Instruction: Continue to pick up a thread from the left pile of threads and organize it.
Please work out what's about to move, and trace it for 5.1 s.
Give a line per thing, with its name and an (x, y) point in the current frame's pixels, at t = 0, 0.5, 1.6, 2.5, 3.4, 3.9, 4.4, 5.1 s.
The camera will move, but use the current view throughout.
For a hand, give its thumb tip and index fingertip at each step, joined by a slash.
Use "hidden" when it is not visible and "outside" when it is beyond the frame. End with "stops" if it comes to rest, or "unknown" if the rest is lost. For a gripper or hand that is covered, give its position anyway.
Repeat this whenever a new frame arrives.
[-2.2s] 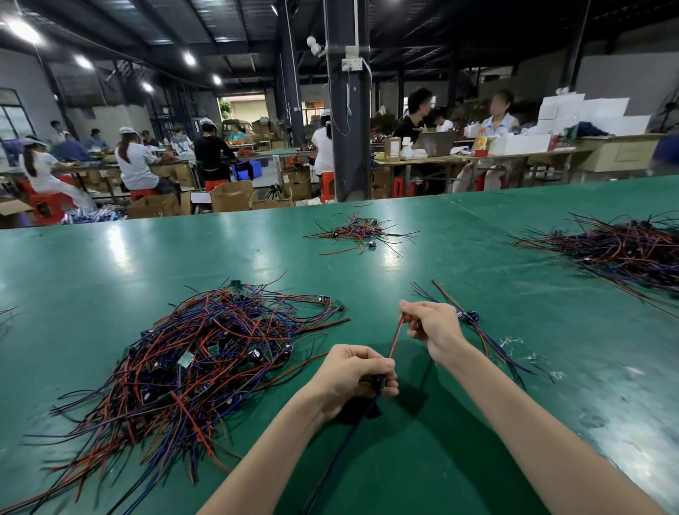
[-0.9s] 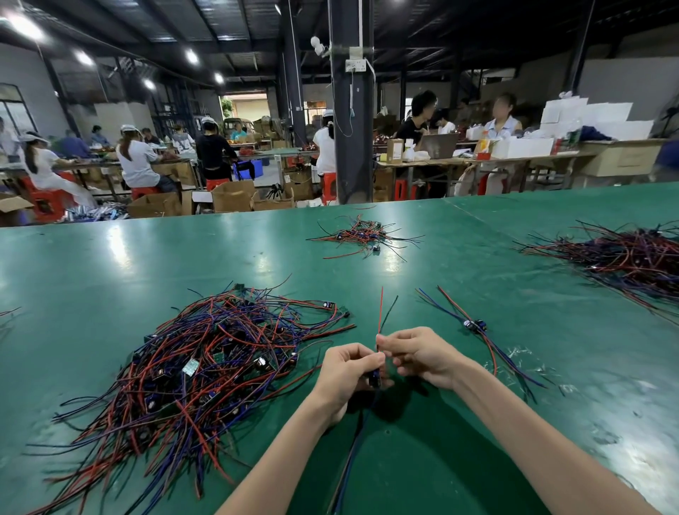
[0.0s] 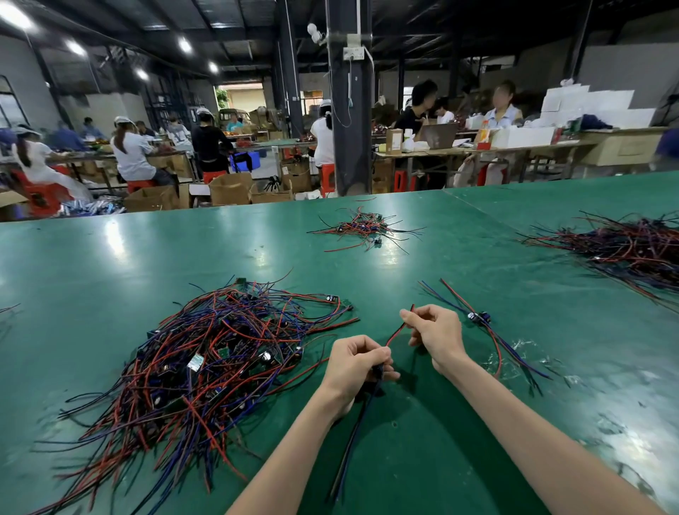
red, blue and black wires with small circuit board: (376, 373) (381, 378) (390, 377) (365, 336) (341, 318) (316, 313) (297, 309) (355, 324)
left hand: (387, 355)/(384, 362) (391, 364)/(388, 371) (399, 357)/(398, 369) (368, 339)/(366, 324) (350, 326)/(338, 306) (325, 317)/(312, 301) (306, 310)/(291, 296) (364, 336)/(354, 316)
right hand: (401, 312)/(408, 322) (415, 307)/(421, 321) (412, 292)/(414, 310) (357, 355)/(352, 359) (350, 358)/(353, 370) (344, 366)/(343, 379) (342, 372)/(338, 386) (361, 343)/(363, 348)

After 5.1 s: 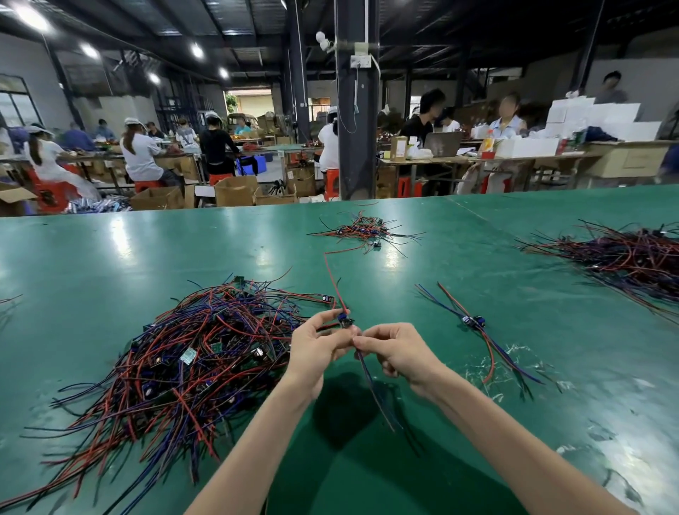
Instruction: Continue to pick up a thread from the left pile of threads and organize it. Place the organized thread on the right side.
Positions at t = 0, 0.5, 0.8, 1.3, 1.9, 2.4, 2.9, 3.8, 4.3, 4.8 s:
red, blue and black wires with small circuit board: (345, 321) (292, 307) (300, 306) (358, 318) (465, 324) stops
red, blue and black wires with small circuit board: hidden hidden hidden hidden hidden hidden (341, 334) (377, 325) (373, 333) (370, 342)
left hand: (356, 335)/(347, 316) (308, 313)/(293, 299) (315, 314)/(300, 301) (363, 332)/(354, 321) (364, 338)/(367, 333) (309, 349)/(316, 337) (349, 322)/(350, 317) (357, 341)/(365, 348) (371, 350)/(380, 357) (369, 344)/(370, 342)
right hand: (352, 341)/(354, 347) (339, 382)/(342, 385) (343, 385)/(347, 385) (363, 335)/(369, 340) (473, 330)/(485, 332) (453, 313)/(456, 304) (336, 378)/(332, 366) (384, 305)/(378, 311) (371, 322)/(372, 320) (370, 330)/(373, 324)

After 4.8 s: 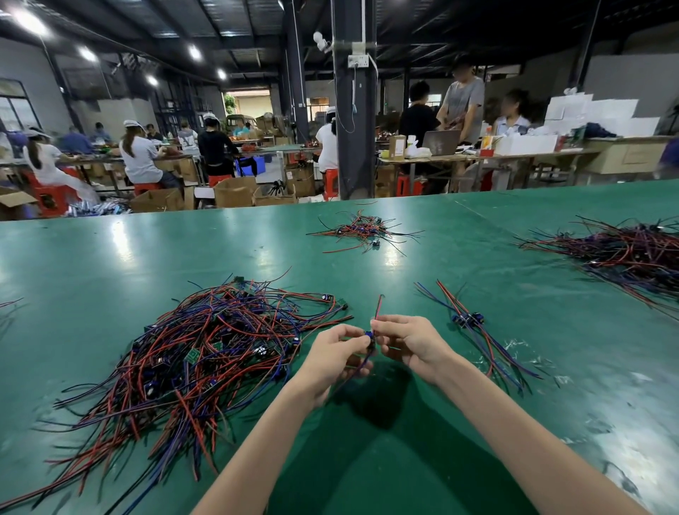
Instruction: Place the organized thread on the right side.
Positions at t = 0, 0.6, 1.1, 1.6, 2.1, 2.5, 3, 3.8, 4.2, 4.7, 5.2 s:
red, blue and black wires with small circuit board: (369, 340) (368, 351) (364, 357) (364, 366) (373, 376) (371, 374) (370, 375) (368, 373) (369, 375) (359, 359) (374, 376)
left hand: (368, 341)/(369, 340) (369, 337)/(373, 346) (367, 344)/(373, 346) (369, 357)/(370, 359) (382, 368)/(379, 372) (378, 367)/(377, 371) (379, 368)/(377, 373) (380, 366)/(373, 370) (379, 366)/(375, 371) (364, 345)/(363, 352) (386, 365)/(379, 371)
right hand: (368, 328)/(372, 322) (363, 335)/(366, 331) (360, 333)/(364, 336) (361, 339)/(368, 341) (387, 321)/(390, 327) (391, 319)/(394, 324) (398, 314)/(399, 319) (407, 308)/(407, 314) (407, 306)/(406, 311) (354, 333)/(363, 340) (400, 308)/(405, 313)

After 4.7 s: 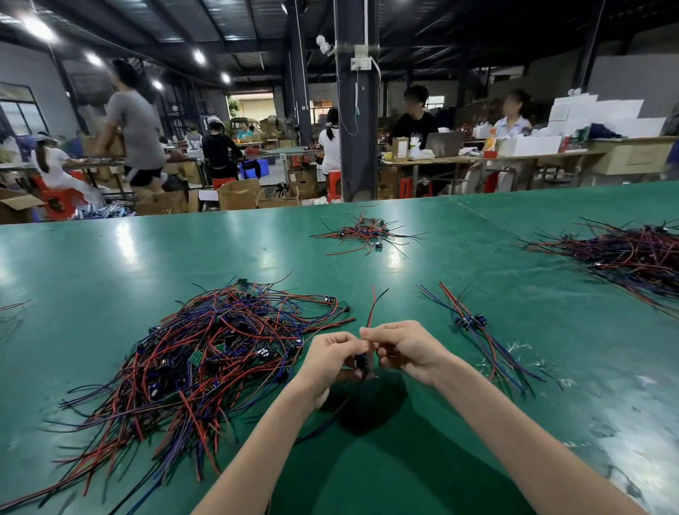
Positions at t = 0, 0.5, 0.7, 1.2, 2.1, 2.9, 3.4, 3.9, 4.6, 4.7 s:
red, blue and black wires with small circuit board: (362, 361) (377, 378) (379, 380) (380, 380) (354, 339) (347, 331) (299, 312) (301, 308) (289, 307) (288, 307)
left hand: (367, 348)/(365, 355) (388, 368)/(382, 373) (391, 369)/(385, 376) (393, 368)/(387, 374) (356, 323)/(357, 323) (358, 345)/(353, 321) (310, 321)/(301, 303) (314, 315)/(303, 299) (303, 313)/(289, 298) (303, 312)/(289, 298)
right hand: (357, 335)/(365, 343) (403, 310)/(408, 315) (409, 310)/(418, 317) (415, 312)/(416, 316) (347, 348)/(346, 356) (346, 360)/(348, 366) (324, 382)/(329, 392) (336, 384)/(346, 401) (334, 382)/(333, 383) (334, 380)/(334, 383)

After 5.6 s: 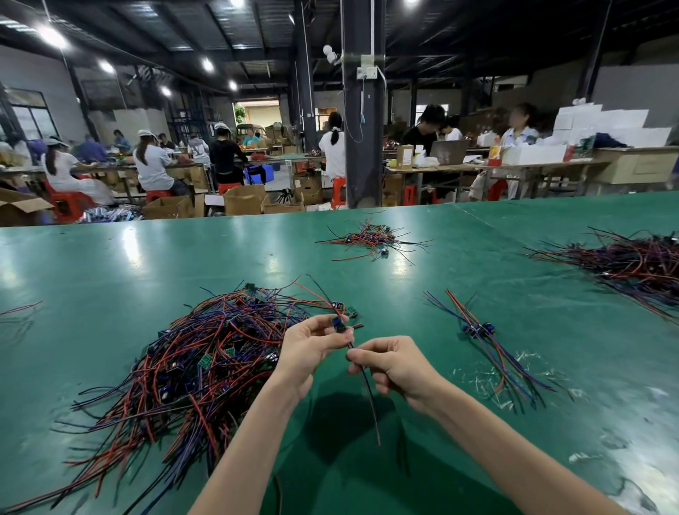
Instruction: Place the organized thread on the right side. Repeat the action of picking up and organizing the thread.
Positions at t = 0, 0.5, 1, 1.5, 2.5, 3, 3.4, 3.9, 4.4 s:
red, blue and black wires with small circuit board: (339, 325) (342, 328) (321, 320) (314, 317) (470, 330) (469, 333) stops
red, blue and black wires with small circuit board: hidden hidden hidden hidden hidden hidden hidden (340, 352) (377, 349)
left hand: (351, 340)/(346, 321) (350, 345)/(346, 325) (332, 333)/(325, 318) (326, 325)/(318, 314) (355, 346)/(359, 339) (313, 350)/(318, 329) (303, 343)/(312, 332) (345, 314)/(341, 306) (361, 344)/(362, 332)
right hand: (347, 356)/(348, 362) (350, 365)/(355, 371) (344, 379)/(345, 381) (352, 388)/(340, 392) (473, 335)/(475, 343) (469, 333)/(472, 336) (413, 336)/(416, 343) (353, 367)/(350, 358) (369, 335)/(362, 339)

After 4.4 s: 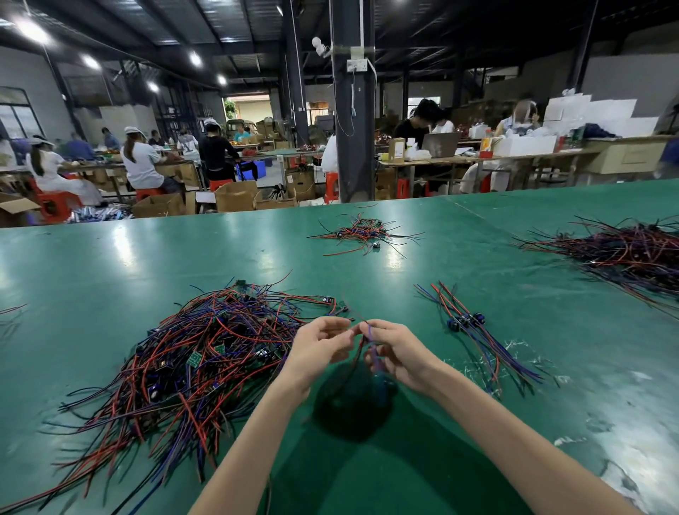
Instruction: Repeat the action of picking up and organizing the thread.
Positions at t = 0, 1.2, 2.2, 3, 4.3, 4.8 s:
red, blue and black wires with small circuit board: (366, 342) (373, 352) (377, 345) (373, 363) (376, 380) (367, 384)
left hand: (350, 337)/(351, 326) (381, 353)/(379, 357) (374, 331)/(393, 348) (376, 352)/(380, 354) (386, 366)/(382, 374) (378, 369)/(374, 378)
right hand: (358, 328)/(351, 332) (361, 336)/(358, 333) (368, 326)/(370, 333) (360, 338)/(364, 339) (371, 328)/(380, 336) (398, 300)/(399, 311)

